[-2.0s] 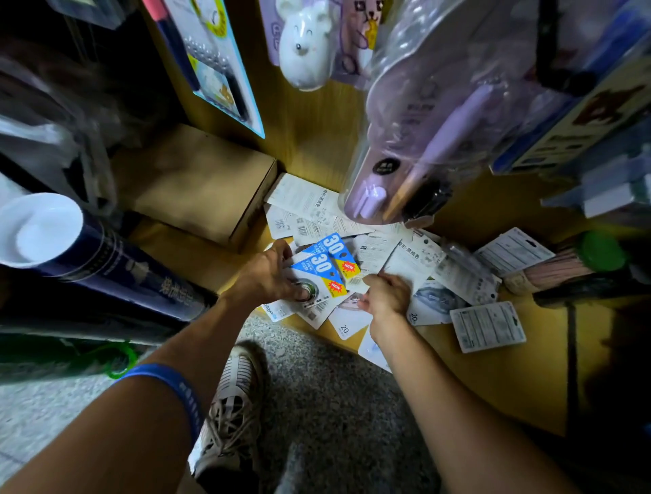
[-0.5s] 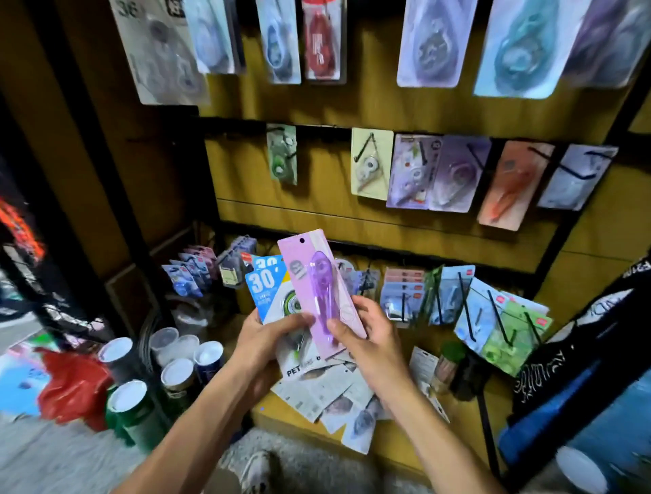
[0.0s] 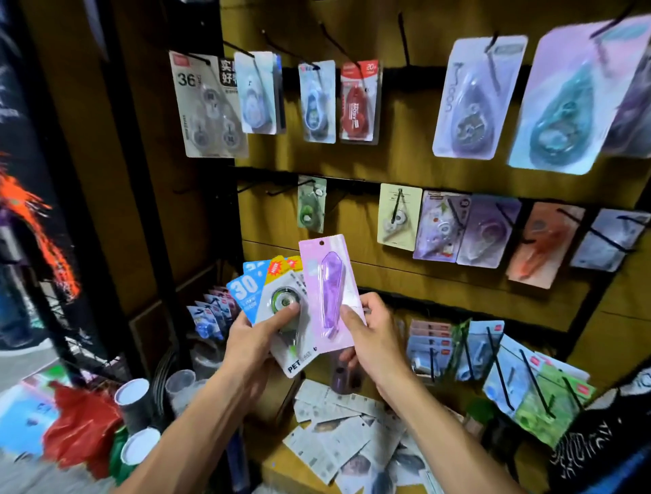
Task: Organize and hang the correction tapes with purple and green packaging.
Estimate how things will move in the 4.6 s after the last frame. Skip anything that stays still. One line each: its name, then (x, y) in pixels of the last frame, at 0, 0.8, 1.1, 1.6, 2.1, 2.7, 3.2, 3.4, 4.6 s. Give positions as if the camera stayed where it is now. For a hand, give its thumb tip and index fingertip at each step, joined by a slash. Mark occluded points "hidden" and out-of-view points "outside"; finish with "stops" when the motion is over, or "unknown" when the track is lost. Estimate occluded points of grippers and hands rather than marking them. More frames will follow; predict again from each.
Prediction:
purple correction tape on pink card: (331, 293) (337, 255) (349, 225) (351, 212) stops
green correction tape on blue-white 30 card: (280, 300) (268, 285) (275, 264) (284, 253) (285, 256) (225, 224) (224, 230) (226, 228) (258, 191)
green correction tape on blue-white 30 card: (277, 316) (267, 294) (276, 272) (283, 258) (238, 270) (170, 280) (174, 277) (177, 276) (214, 248)
left hand: (297, 309)/(290, 297) (278, 290)/(273, 282) (286, 272)/(277, 266) (291, 260)/(284, 254) (247, 270)/(244, 263) (180, 287)/(173, 270) (183, 287)/(176, 270) (186, 284)/(178, 268) (218, 262)/(214, 248)
right hand: (345, 306)/(348, 312) (350, 272)/(348, 277) (357, 242)/(352, 242) (350, 256)/(355, 260) (291, 261)/(287, 260) (245, 236)/(241, 234) (245, 242)/(243, 242) (243, 238)/(246, 235) (235, 270)/(232, 262)

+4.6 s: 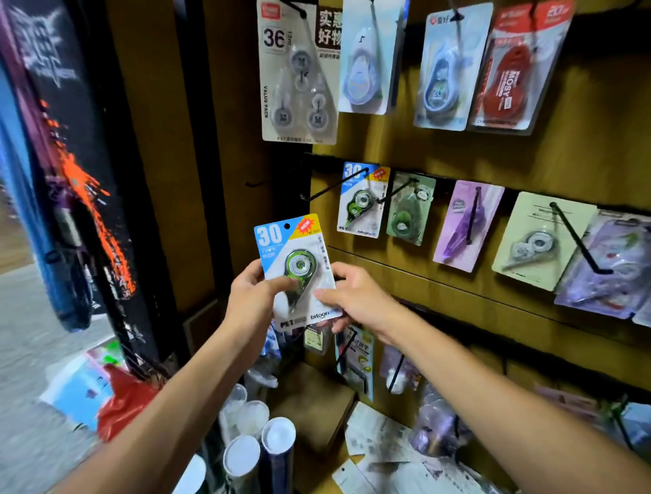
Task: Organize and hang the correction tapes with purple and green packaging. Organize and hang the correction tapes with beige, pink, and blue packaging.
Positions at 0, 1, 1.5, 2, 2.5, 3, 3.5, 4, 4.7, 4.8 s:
green correction tape on blue-white 30 card: (298, 272) (332, 232) (363, 200) stops
correction tape on plain beige card: hidden hidden hidden hidden (411, 492) (411, 492) outside outside outside outside
left hand: (293, 283)/(290, 263) (285, 314)/(262, 271) (295, 326)/(273, 279) (351, 444)/(322, 365) outside/(395, 489) outside outside outside outside outside
right hand: (314, 294)/(311, 283) (348, 251)/(359, 241) (357, 234)/(373, 217) (399, 448)/(417, 392) outside outside outside outside outside outside

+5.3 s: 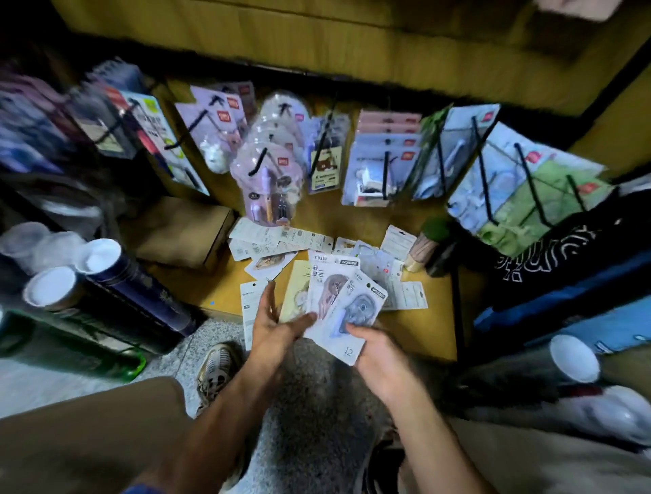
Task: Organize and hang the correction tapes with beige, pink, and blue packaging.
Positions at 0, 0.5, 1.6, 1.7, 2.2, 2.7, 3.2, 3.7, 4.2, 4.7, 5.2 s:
correction tape on plain beige card: (297, 293) (303, 279) outside outside outside outside outside outside outside outside outside
pink correction tape on white card: (329, 291) (369, 290) outside outside outside outside outside outside outside outside outside
small blue correction tape on white card: (352, 316) (423, 331) outside outside outside outside outside outside outside outside outside
left hand: (315, 317)/(292, 289) (348, 338)/(342, 311) (248, 74)/(246, 64) (230, 66)/(227, 56) (415, 63)/(396, 61) (217, 19)/(213, 24) outside/(28, 8) outside (423, 55)/(415, 61) (418, 67)/(413, 78) (63, 1)/outside
right hand: (341, 328)/(336, 311) (405, 355)/(401, 309) (327, 17)/outside (308, 53)/outside (521, 48)/(538, 17) (310, 11)/outside outside outside (538, 35)/(539, 9) (600, 23)/(582, 27) outside

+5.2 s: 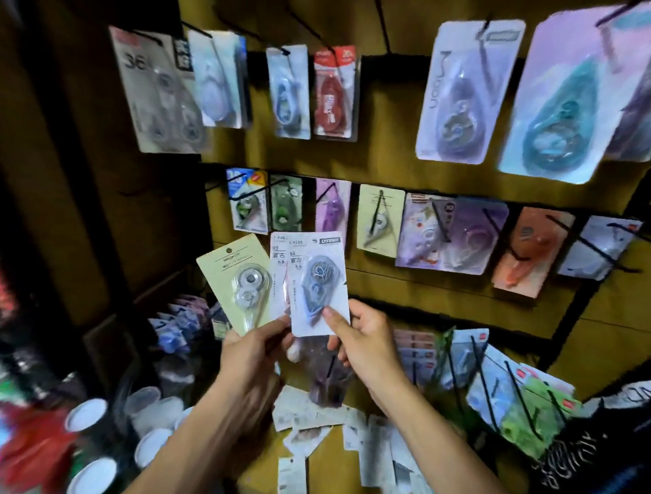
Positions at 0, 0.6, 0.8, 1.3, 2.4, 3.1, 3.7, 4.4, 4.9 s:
correction tape on plain beige card: (241, 283) (68, 265) (54, 265) (42, 275) (44, 254) (43, 259) (30, 274) (42, 272) (61, 254)
pink correction tape on white card: (282, 280) (158, 273) (141, 274) (136, 277) (142, 257) (143, 255) (148, 231) (151, 229) (190, 203)
small blue correction tape on white card: (318, 283) (165, 231) (152, 223) (150, 229) (187, 199) (213, 189) stops
left hand: (282, 321)/(279, 309) (130, 302)/(131, 303) (117, 300)/(119, 299) (107, 306)/(107, 305) (108, 287)/(105, 282) (114, 283)/(111, 278) (72, 294)/(76, 289) (80, 292)/(86, 288) (96, 281)/(102, 274)
right hand: (321, 308)/(319, 316) (165, 247)/(165, 259) (152, 237)/(149, 249) (153, 239)/(150, 252) (197, 221)/(203, 216) (138, 269)/(141, 273) (157, 253)/(151, 254) (151, 247)/(144, 250) (185, 220)/(190, 209)

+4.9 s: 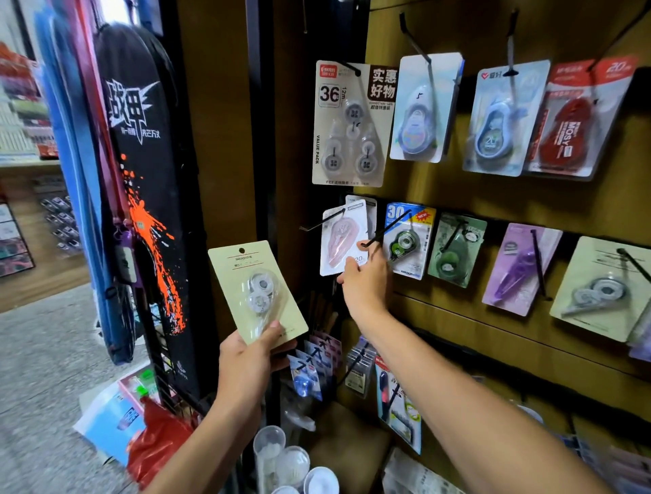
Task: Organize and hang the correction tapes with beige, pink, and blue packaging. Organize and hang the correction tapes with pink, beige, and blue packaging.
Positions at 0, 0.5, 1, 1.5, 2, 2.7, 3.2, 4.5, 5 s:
correction tape on plain beige card: (257, 294) (300, 303) (488, 354) (610, 381) (602, 313) (577, 285) stops
pink correction tape on white card: (344, 237) (353, 225) stops
left hand: (275, 323)/(280, 316) (324, 345)/(323, 332) (461, 416)/(460, 391) (543, 462)/(496, 387) (538, 462)/(487, 375) outside outside outside outside
right hand: (354, 260)/(359, 248) (349, 313)/(343, 315) (587, 411)/(585, 419) outside outside outside outside outside outside

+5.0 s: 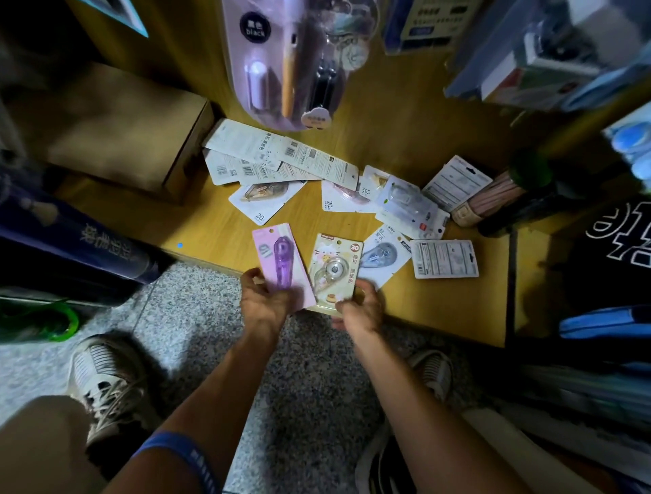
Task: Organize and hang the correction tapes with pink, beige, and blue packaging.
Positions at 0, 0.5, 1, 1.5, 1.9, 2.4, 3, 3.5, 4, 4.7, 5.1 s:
purple correction tape on pink card: (283, 267) (289, 279) (287, 279) (257, 306) hidden hidden hidden hidden hidden hidden hidden
correction tape on beige cartoon card: (334, 274) (327, 287) (318, 287) (317, 291) (351, 363) hidden hidden hidden hidden hidden hidden
large blue correction tape on white card: (382, 256) (379, 257) (375, 289) (380, 276) (391, 287) outside hidden hidden hidden hidden hidden
left hand: (297, 290)/(270, 273) (300, 302)/(290, 295) (300, 303)/(295, 297) (283, 307)/(280, 295) (278, 358)/(276, 333) unknown
right hand: (338, 304)/(346, 282) (355, 298)/(368, 274) (356, 303)/(363, 312) (376, 313)/(381, 308) (410, 366)/(415, 366) unknown

